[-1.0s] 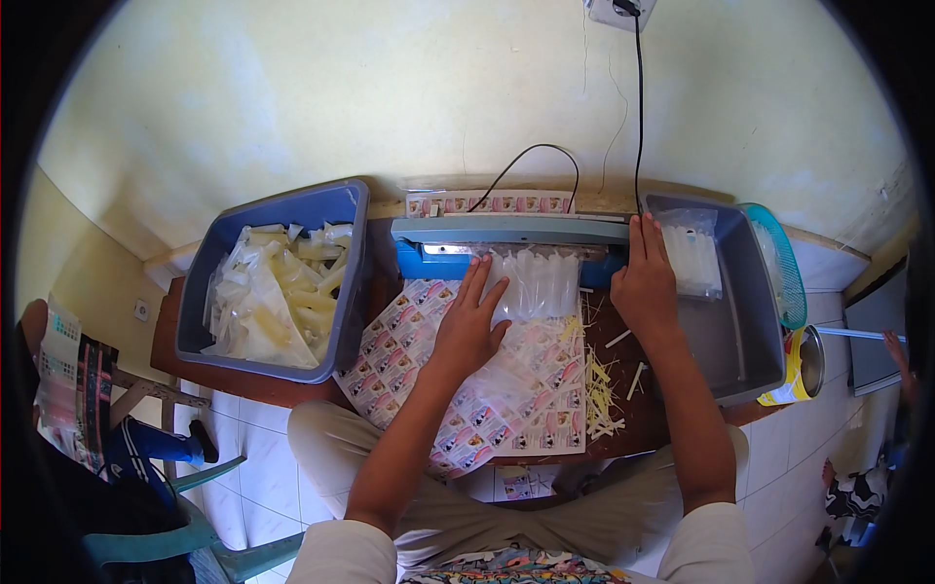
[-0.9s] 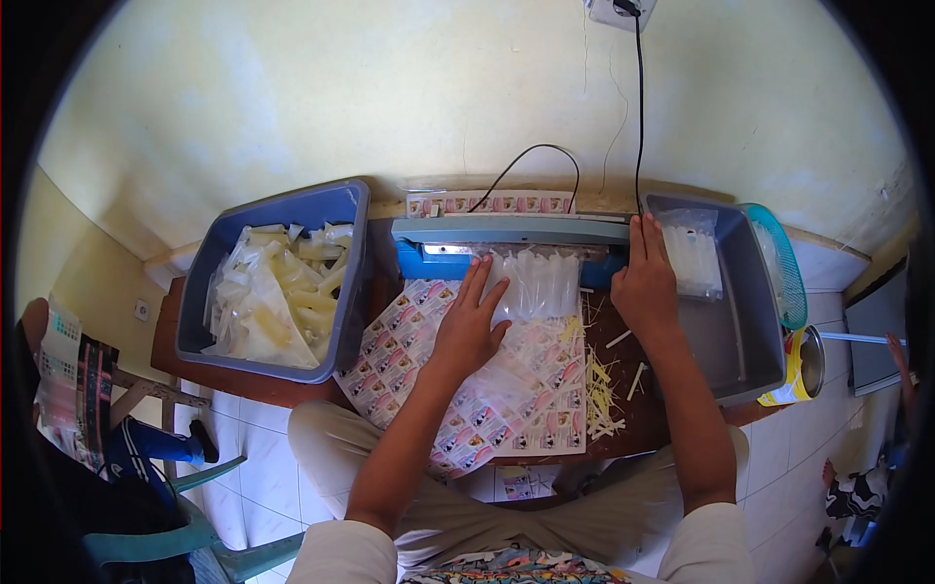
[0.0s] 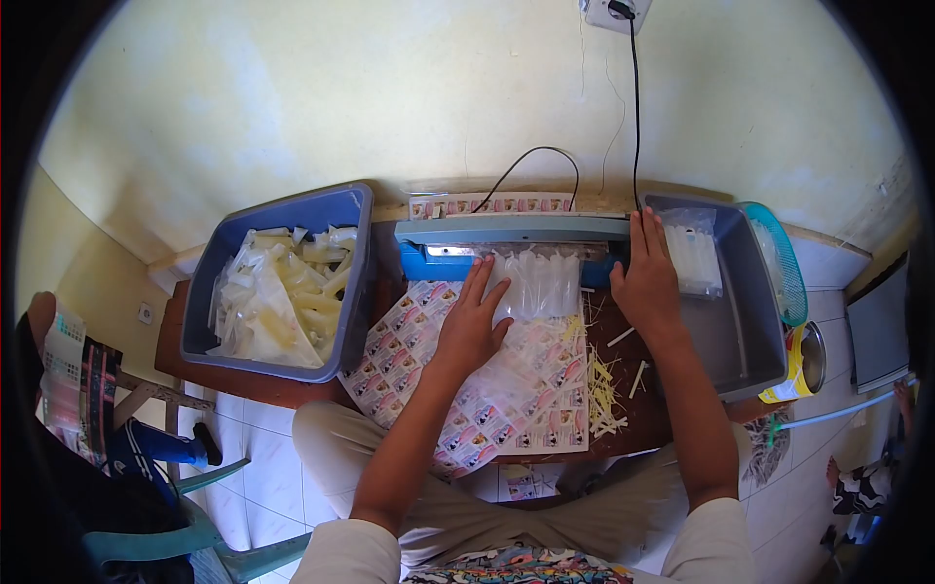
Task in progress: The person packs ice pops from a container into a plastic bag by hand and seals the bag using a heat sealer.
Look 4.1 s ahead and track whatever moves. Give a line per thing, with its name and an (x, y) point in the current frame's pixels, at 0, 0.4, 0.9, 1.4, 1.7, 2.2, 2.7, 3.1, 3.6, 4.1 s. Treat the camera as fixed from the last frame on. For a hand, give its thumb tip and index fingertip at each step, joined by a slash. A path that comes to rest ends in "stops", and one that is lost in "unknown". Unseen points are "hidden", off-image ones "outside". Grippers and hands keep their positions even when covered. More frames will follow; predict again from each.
clear plastic bag of white ice pops: (535, 283) (532, 283) (528, 283) (529, 289) (523, 339) (526, 345) stops
left hand: (508, 324)/(509, 281) (504, 314)/(504, 277) (490, 286)/(470, 267) (492, 290)/(477, 266) (486, 340)/(471, 311) (503, 345)/(495, 312) (515, 355)/(503, 315) (518, 349)/(511, 310) (517, 350)/(505, 310) (480, 328)/(487, 302)
right hand: (625, 262)/(639, 214) (623, 251)/(635, 210) (561, 285)/(579, 265) (561, 285)/(577, 271) (558, 332)/(571, 311) (555, 348)/(566, 314) (535, 365)/(552, 316) (530, 364)/(545, 316) (530, 365)/(550, 313) (565, 327)/(563, 306)

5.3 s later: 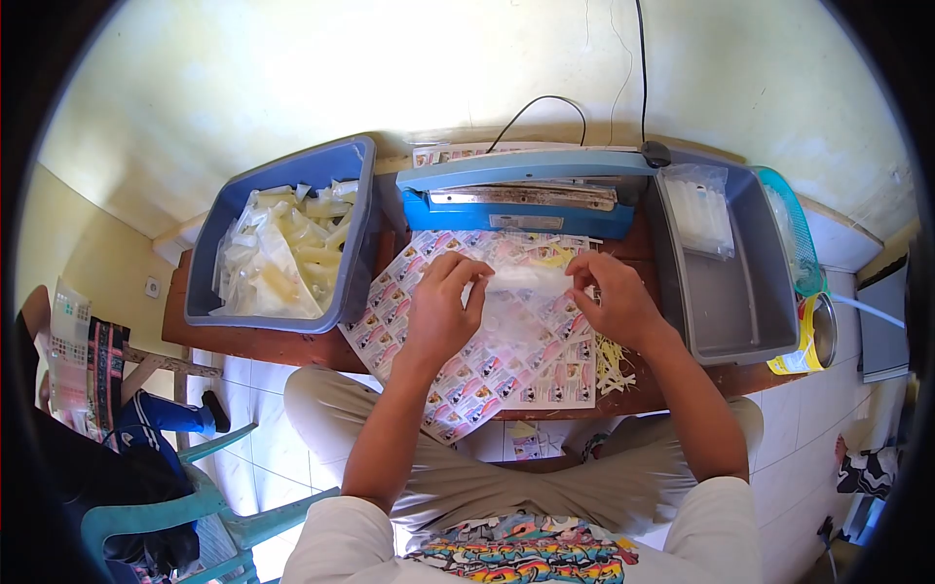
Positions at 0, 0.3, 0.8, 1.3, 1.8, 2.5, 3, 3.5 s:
clear plastic bag of white ice pops: (527, 289) (525, 310) (525, 310) (530, 309) (528, 315) (535, 316) (531, 316) (528, 311)
left hand: (481, 282)/(486, 269) (482, 338)/(496, 316) (504, 303)/(507, 275) (525, 318)/(513, 274) (502, 310)/(494, 270) (518, 307)/(524, 277) (517, 293)/(526, 285) (498, 295)/(499, 292)
right hand: (574, 291)/(572, 277) (573, 336)/(564, 320) (549, 330)/(549, 308) (536, 334)/(550, 282) (546, 335)/(563, 280) (556, 330)/(566, 289) (567, 344)/(564, 303) (575, 293)/(565, 273)

